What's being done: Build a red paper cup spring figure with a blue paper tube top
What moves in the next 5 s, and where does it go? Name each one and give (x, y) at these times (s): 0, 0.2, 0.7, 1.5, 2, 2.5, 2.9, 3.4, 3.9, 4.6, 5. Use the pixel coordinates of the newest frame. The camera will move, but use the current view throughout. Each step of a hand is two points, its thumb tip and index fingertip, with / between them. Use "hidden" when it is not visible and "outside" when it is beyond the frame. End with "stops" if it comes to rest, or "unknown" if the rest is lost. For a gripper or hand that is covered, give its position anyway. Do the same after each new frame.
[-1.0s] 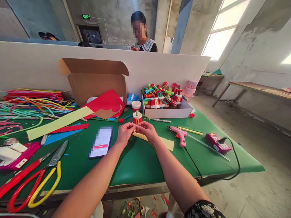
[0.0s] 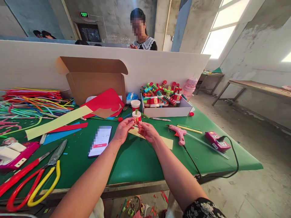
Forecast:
left hand: (135, 121)/(136, 119) (138, 125)/(137, 120) (137, 125)/(138, 123) (135, 124)/(138, 122) (135, 124)/(137, 122) (137, 126)/(138, 124) stops

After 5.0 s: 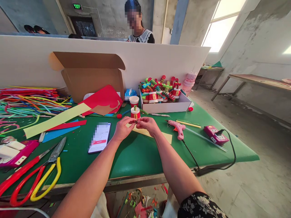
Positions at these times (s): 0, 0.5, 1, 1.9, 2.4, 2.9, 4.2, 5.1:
left hand: (135, 122)/(137, 121) (135, 122)/(137, 120) (134, 121)/(136, 120) (134, 121)/(136, 121) (134, 121)/(136, 120) (131, 117)/(131, 116) (134, 120)/(137, 119) (135, 119)/(137, 117)
right hand: (136, 121)/(137, 121) (136, 120)/(137, 120) (137, 119)/(138, 116) (137, 121)/(136, 121) (138, 120)/(137, 121) (132, 132)/(136, 136) (136, 120)/(134, 120) (139, 116)/(139, 119)

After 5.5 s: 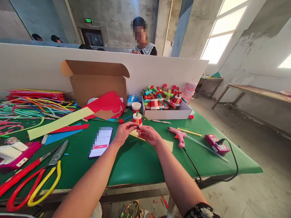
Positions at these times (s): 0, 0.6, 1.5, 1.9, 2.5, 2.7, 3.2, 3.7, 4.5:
left hand: (138, 126)/(138, 125) (137, 125)/(137, 124) (135, 126)/(133, 126) (133, 125)/(132, 125) (134, 125)/(132, 125) (134, 125)/(132, 125) (133, 124)/(132, 125) (135, 125)/(133, 127) (137, 126)/(135, 127)
right hand: (139, 126)/(137, 128) (137, 127)/(136, 130) (140, 123)/(141, 125) (141, 124)/(141, 125) (142, 124)/(144, 122) (142, 124)/(144, 123) (142, 123)/(142, 124) (137, 126)/(135, 127) (139, 128)/(136, 129)

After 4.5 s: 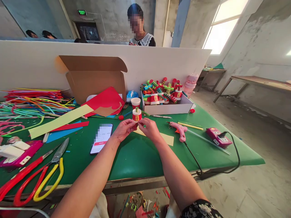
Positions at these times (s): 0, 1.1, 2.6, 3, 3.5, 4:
right hand: (139, 124)/(136, 125) (136, 123)/(138, 124) (137, 121)/(139, 120) stops

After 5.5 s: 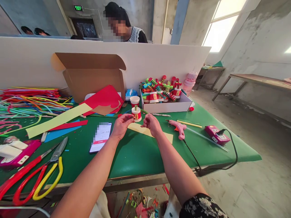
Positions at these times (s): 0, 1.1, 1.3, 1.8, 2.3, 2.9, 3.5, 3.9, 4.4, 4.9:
left hand: (134, 118)/(132, 116) (131, 117)/(129, 115) (131, 118)/(129, 115) (139, 123)/(138, 119) (137, 122)/(137, 119) (136, 120)/(135, 120) (135, 120)/(135, 121) (135, 121)/(135, 121) (135, 120)/(133, 123) (134, 119)/(134, 116)
right hand: (145, 115)/(147, 118) (134, 123)/(137, 127) (132, 130)/(134, 130) (137, 121)/(135, 121) (136, 121)/(136, 121) (137, 121)/(136, 119) (136, 121)/(136, 119) (136, 121)/(135, 119) (139, 117)/(139, 116) (140, 116)/(139, 118)

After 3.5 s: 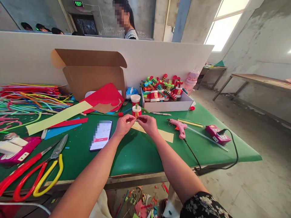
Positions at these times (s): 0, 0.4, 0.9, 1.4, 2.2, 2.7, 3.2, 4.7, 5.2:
left hand: (136, 119)/(136, 120) (136, 119)/(135, 120) (135, 119)/(134, 121) (135, 117)/(135, 114) (138, 119)/(135, 117) (136, 117)/(135, 118) (135, 117)/(134, 119) (137, 118)/(136, 112) (138, 119)/(136, 116)
right hand: (137, 120)/(136, 117) (137, 120)/(136, 117) (140, 115)/(140, 114) (141, 115)/(140, 116) (140, 117)/(139, 118) (140, 114)/(139, 119) (137, 120)/(138, 117) (141, 115)/(142, 117) (145, 110)/(140, 117)

